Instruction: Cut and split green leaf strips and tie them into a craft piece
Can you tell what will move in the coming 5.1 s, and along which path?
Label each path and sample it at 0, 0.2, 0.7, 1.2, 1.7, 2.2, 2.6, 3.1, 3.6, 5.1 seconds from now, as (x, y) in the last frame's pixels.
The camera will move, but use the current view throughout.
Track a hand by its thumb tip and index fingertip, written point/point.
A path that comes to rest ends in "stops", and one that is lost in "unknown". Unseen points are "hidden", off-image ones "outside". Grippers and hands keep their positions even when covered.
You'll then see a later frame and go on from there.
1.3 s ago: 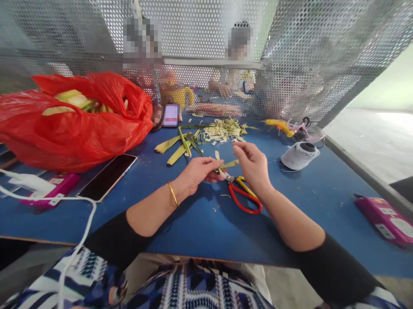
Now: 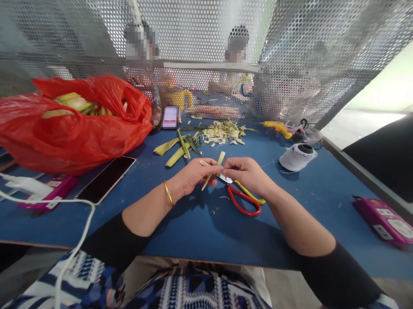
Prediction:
crossed leaf-strip craft piece: (214, 170) (214, 170) (220, 173) (222, 175) (212, 161) (212, 161) (212, 163) (214, 170) (217, 172) (214, 158)
left hand: (230, 167)/(219, 171) (232, 168)/(217, 172) (234, 171)/(225, 176) (231, 172)/(228, 177) (213, 154)/(218, 157) (224, 163)/(219, 163) (223, 157)/(217, 163) (227, 163)/(221, 167) (228, 171)/(220, 170) (214, 152)/(215, 152)
right hand: (221, 172)/(228, 178) (223, 172)/(230, 178) (225, 164)/(228, 171) (224, 157)/(228, 164) (213, 168)/(221, 179) (218, 170)/(223, 180) (219, 158)/(223, 173) (216, 164)/(223, 170) (222, 163)/(227, 170) (221, 159)/(219, 159)

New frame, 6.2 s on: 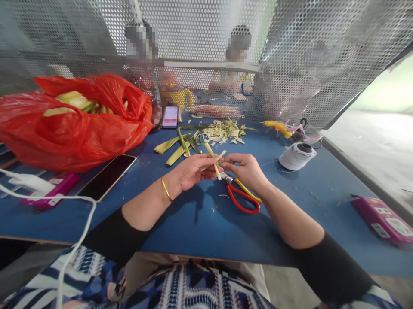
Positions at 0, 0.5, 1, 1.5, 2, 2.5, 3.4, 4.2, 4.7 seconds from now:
left hand: (220, 160)/(222, 160) (222, 160)/(223, 165) (218, 161)/(222, 158) (221, 160)/(219, 154) (217, 158)/(218, 156) (222, 158)/(221, 162) (216, 159)/(218, 152) (218, 160)/(220, 154) (227, 162)/(221, 170)
right hand: (220, 165)/(222, 171) (222, 158)/(222, 162) (234, 149)/(231, 156) (214, 167)/(214, 178) (223, 159)/(225, 165) (224, 157)/(227, 168) (231, 153)/(230, 163) (218, 164)/(221, 178) (221, 159)/(223, 164)

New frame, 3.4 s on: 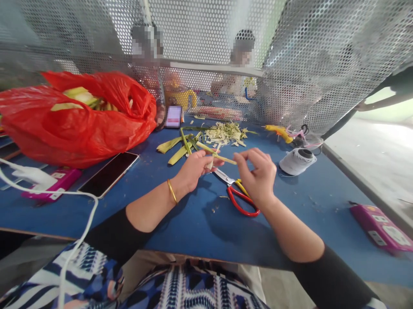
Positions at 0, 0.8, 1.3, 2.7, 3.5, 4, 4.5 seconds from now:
crossed leaf-strip craft piece: (216, 155) (215, 157) (219, 166) (210, 168) (212, 176) stops
thin pale leaf strip: hidden hidden hidden hidden (242, 129) (253, 124) (251, 139)
left hand: (219, 161)/(221, 154) (220, 162)/(223, 156) (230, 164)/(223, 171) (212, 168)/(211, 170) (214, 174)/(212, 178) stops
right hand: (234, 155)/(232, 165) (221, 165)/(223, 179) (224, 161)/(225, 166) (248, 164)/(244, 166) (244, 133)/(243, 136) (256, 121)/(255, 126) (257, 130)/(256, 128)

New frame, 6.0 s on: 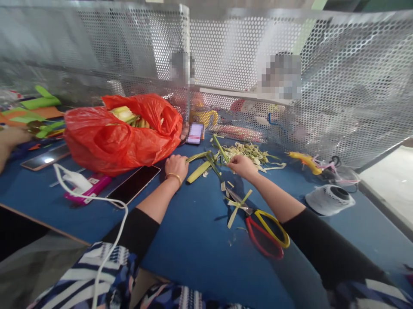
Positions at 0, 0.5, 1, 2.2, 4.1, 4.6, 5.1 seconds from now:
flared green husk leaf: (192, 159) (209, 155) (214, 154) (208, 158) (195, 169) stops
left hand: (187, 163)/(187, 162) (205, 159)/(203, 163) (207, 159)/(209, 163) (200, 159)/(201, 161) (130, 139)/(130, 143) unknown
right hand: (227, 165)/(230, 169) (200, 154)/(208, 157) (212, 157)/(216, 156) (208, 165)/(209, 163) (241, 187)/(235, 187) (244, 191)/(238, 192) (243, 192)/(236, 194)

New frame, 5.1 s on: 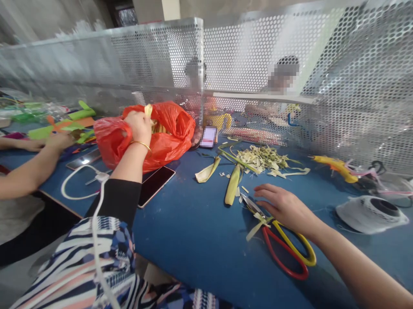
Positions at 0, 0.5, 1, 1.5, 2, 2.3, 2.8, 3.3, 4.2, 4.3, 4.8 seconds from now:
long pale husk leaf: (148, 112) (236, 162) (240, 166) (238, 172) (257, 157) (244, 163) (259, 177) (286, 164) (247, 190) (246, 190) (247, 179)
short pale husk piece: hidden hidden hidden hidden (221, 167) (220, 170) (218, 175) stops
left hand: (149, 113)/(153, 120) (239, 174)/(243, 175) (241, 175)/(235, 176) (242, 175)/(237, 181) (220, 169)/(219, 175) (244, 167)/(238, 172) (227, 191)/(221, 198) (224, 151)/(225, 156) (254, 172)/(242, 183) (250, 166)/(239, 180) (273, 197)/(262, 202)
right hand: (259, 199)/(251, 200) (249, 167)/(249, 175) (240, 182)/(244, 181) (239, 181)/(243, 183) (260, 172)/(263, 175) (248, 174)/(253, 181) (265, 177)/(269, 184) (279, 175)/(284, 179) (251, 211)/(263, 221) (252, 212)/(262, 221) (257, 203)/(262, 208)

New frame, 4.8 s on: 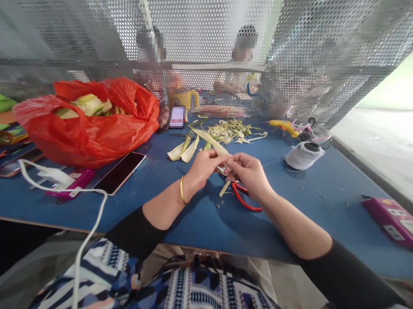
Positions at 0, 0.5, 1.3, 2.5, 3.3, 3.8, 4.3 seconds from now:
long pale husk leaf: (212, 142) (206, 141) (215, 134) (225, 139) (226, 139) (226, 142) (222, 133)
left hand: (235, 153)/(228, 160) (226, 151)/(220, 158) (233, 154)/(227, 158) stops
right hand: (222, 159)/(228, 165) (227, 163)/(220, 163) (228, 160)/(227, 165) (230, 158)/(237, 152) (232, 158)/(225, 162) (230, 159)/(222, 164) (231, 160)/(232, 164)

